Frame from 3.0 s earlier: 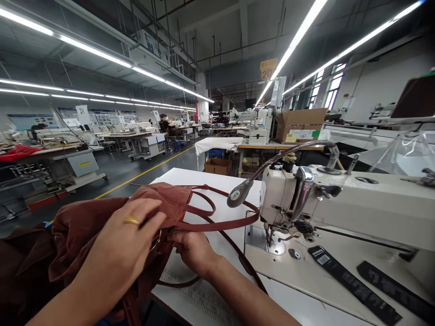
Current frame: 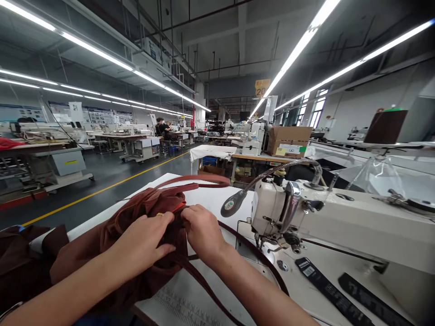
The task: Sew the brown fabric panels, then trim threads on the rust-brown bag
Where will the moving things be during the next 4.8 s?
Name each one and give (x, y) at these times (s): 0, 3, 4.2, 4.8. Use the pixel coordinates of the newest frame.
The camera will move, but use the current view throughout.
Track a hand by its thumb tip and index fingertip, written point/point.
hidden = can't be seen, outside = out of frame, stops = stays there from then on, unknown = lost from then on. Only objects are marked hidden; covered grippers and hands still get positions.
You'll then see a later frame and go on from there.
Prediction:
rust-brown bag with straps: (122, 246) (139, 227) (162, 241) (170, 251)
left hand: (172, 238)/(173, 225) (184, 245)/(191, 245) (185, 251)/(195, 247) (207, 223)/(202, 221)
right hand: (187, 220)/(179, 224) (132, 203)/(145, 198) (220, 265)/(217, 266) (231, 248)/(221, 235)

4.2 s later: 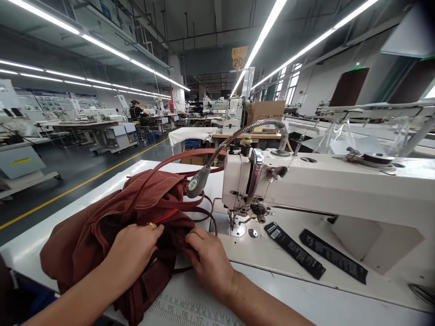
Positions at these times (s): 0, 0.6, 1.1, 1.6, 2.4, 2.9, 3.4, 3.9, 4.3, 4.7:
rust-brown bag with straps: (119, 235) (119, 247) (119, 242) (111, 245) (133, 237) (145, 233) (112, 252) (115, 247) stops
metal thread snips with cord: (424, 294) (424, 294) (424, 294) (424, 294) (424, 294) outside (231, 282) (196, 233) (194, 241) (189, 237)
left hand: (151, 240)/(164, 233) (166, 208)/(163, 206) (152, 206)/(150, 200) (162, 238)/(160, 227) unknown
right hand: (189, 247)/(185, 249) (200, 228)/(189, 217) (146, 300)/(147, 295) (165, 226)/(168, 234) (391, 318)/(367, 304) outside (241, 287)/(229, 287) (179, 231)/(184, 238) (178, 240)/(183, 242) (175, 241)/(176, 244)

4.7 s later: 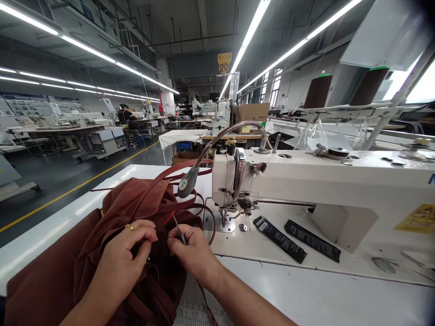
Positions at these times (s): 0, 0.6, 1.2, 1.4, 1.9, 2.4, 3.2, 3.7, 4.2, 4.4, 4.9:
metal thread snips with cord: (181, 234) (183, 235) (181, 236) (182, 235) (183, 246) (181, 235) (185, 238) stops
left hand: (149, 239)/(154, 241) (166, 247)/(160, 246) (161, 245)/(157, 243) (160, 245)/(157, 245) (160, 244)/(163, 235) (160, 246)/(161, 238) (163, 240)/(163, 229) (163, 236)/(157, 236) (164, 243)/(162, 242) (163, 247)/(164, 246) (163, 245)/(165, 235)
right hand: (168, 240)/(169, 243) (169, 243)/(171, 246) (168, 243)/(171, 247) (169, 242)/(171, 245) (174, 244)/(175, 258) (168, 238)/(167, 232) (171, 238)/(170, 244) (175, 236)/(175, 242) (174, 238)/(175, 243) (173, 238)/(174, 243) (176, 240)/(179, 238)

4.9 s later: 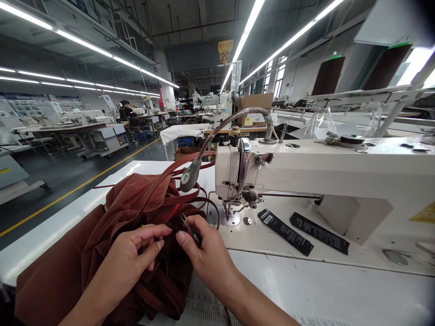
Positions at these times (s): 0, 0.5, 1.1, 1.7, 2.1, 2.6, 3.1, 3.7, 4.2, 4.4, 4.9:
metal thread snips with cord: (192, 232) (181, 254) (180, 251) (177, 249) (177, 247) (176, 247) (190, 236) (189, 235) (191, 231) (191, 230) (190, 238)
right hand: (180, 233)/(182, 232) (177, 247)/(169, 261) (179, 244)/(173, 261) (178, 245)/(176, 261) (179, 244)/(179, 258) (176, 244)/(179, 257) (175, 245)/(174, 237) (179, 234)/(179, 244) (179, 236)/(179, 241) (180, 236)/(180, 241) (184, 241)/(184, 240)

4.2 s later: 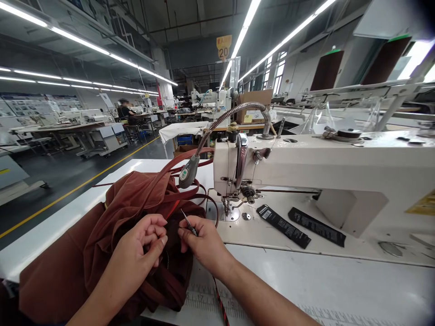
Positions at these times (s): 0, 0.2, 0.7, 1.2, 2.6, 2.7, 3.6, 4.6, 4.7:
metal thread snips with cord: (190, 226) (191, 226) (189, 232) (176, 246) (176, 244) (176, 244) (186, 234) (189, 236) (180, 244)
right hand: (179, 231)/(179, 235) (180, 231)/(179, 236) (183, 235)/(183, 235) (174, 240)/(167, 253) (176, 243)/(172, 259) (177, 244)/(172, 259) (178, 238)/(175, 237) (180, 238)/(178, 231) (178, 249)/(173, 239)

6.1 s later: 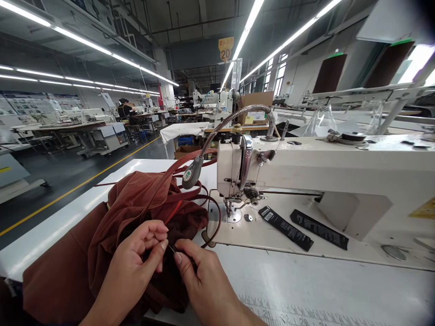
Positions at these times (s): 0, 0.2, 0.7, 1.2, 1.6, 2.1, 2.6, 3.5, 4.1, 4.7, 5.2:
metal thread snips with cord: (176, 252) (176, 251) (176, 251) (176, 250) (176, 249) (177, 248) (178, 249) (180, 252) (185, 232) (195, 229) (194, 227)
left hand: (168, 239)/(164, 230) (169, 239)/(164, 230) (169, 240)/(165, 229) (168, 239)/(164, 229) (168, 240)/(165, 231) (166, 245)/(168, 236) (166, 247)/(169, 237) (168, 244)/(167, 236) (166, 237)/(162, 231) (175, 235)/(177, 226) (173, 238)/(177, 235)
right hand: (176, 252)/(168, 260) (178, 250)/(167, 256) (178, 251)/(169, 255) (178, 251)/(167, 254) (178, 249)/(168, 253) (178, 247)/(174, 261) (182, 246)/(178, 257) (181, 247)/(183, 263) (179, 238)/(178, 243) (181, 236)/(182, 238) (181, 235)/(183, 235)

